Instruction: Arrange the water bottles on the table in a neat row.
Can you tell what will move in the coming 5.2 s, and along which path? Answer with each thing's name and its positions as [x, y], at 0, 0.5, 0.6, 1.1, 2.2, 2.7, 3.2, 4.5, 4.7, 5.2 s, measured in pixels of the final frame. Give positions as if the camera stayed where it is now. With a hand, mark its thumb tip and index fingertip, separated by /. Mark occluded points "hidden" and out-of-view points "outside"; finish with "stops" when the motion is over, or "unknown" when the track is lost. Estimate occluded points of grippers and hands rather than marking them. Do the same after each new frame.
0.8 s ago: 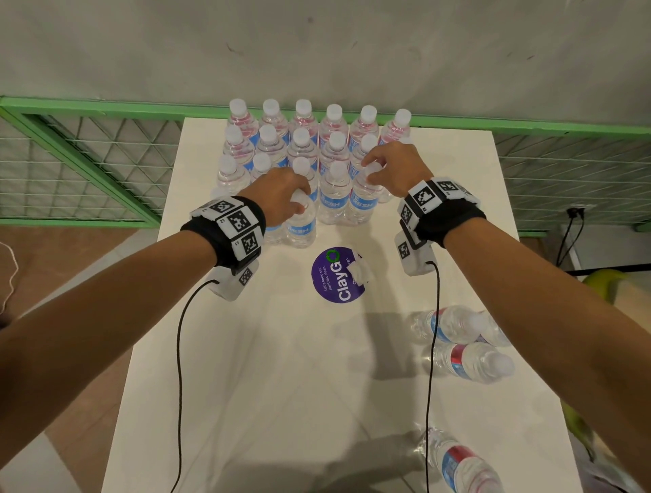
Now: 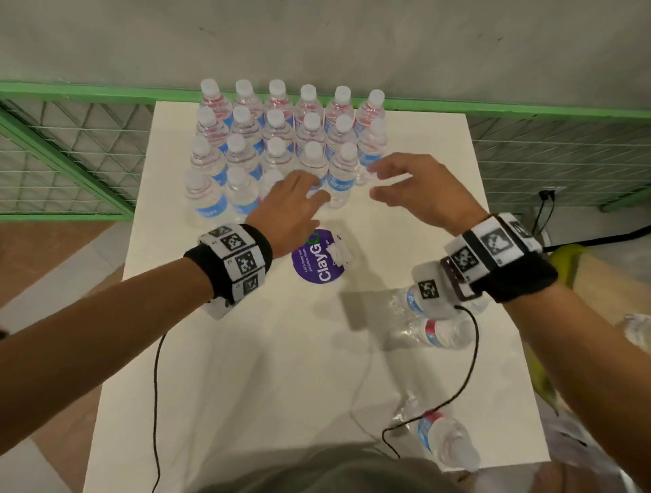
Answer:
clear water bottle with blue and red label: [410, 300] [437, 314] [441, 316] [362, 256] [319, 203] [317, 202] [318, 201] [325, 218] [325, 218] hidden
clear water bottle with blue and red label: [435, 332] [444, 335] [441, 336] [404, 276] [373, 187] [368, 182] [368, 182] [365, 168] stops
clear water bottle with blue and red label: [439, 435] [439, 435] [439, 435] [439, 435] [439, 435] [439, 435] [439, 435] [434, 432] [406, 359] [344, 222]
clear water bottle with blue and red label: [466, 298] [466, 298] [466, 298] [466, 298] [466, 298] [466, 298] [466, 298] [463, 313] [454, 311] [400, 236]
left hand: [310, 224]/[317, 198] [428, 315]/[457, 299] [435, 312]/[451, 302] [375, 237]/[369, 222] [329, 190]/[323, 175] [317, 187]/[318, 179] [321, 186]/[324, 177] [452, 436]/[466, 440] [423, 352]/[434, 340] [341, 211]/[357, 205]
right hand: [369, 191]/[366, 168] [456, 345]/[462, 307] [451, 344]/[459, 315] [414, 264]/[420, 257] [381, 169]/[379, 155] [380, 164]/[374, 149] [380, 164]/[374, 148] [467, 311]/[481, 289] [463, 294]/[466, 281] [401, 223]/[402, 208]

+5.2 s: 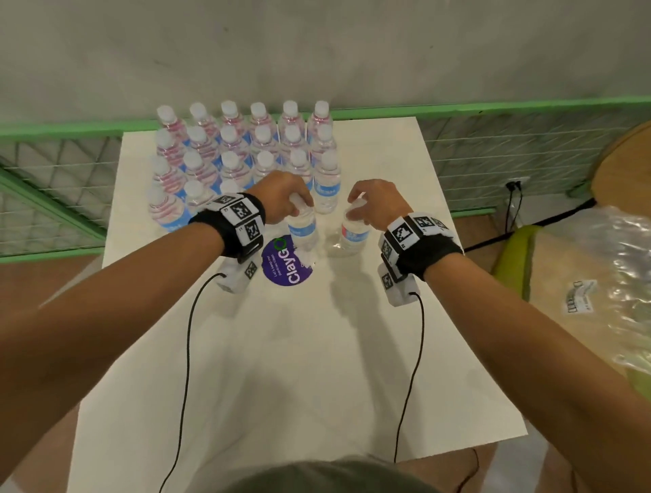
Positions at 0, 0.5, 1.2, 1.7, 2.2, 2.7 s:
clear water bottle with blue and red label: [302, 224] [302, 210] stops
clear water bottle with blue and red label: [353, 230] [334, 214] [329, 207] stops
left hand: [294, 212]/[309, 205] [305, 194]/[310, 181] [301, 195]/[309, 181] stops
right hand: [351, 217]/[351, 204] [331, 199]/[332, 187] [328, 197]/[327, 180] [328, 200]/[331, 181] stops

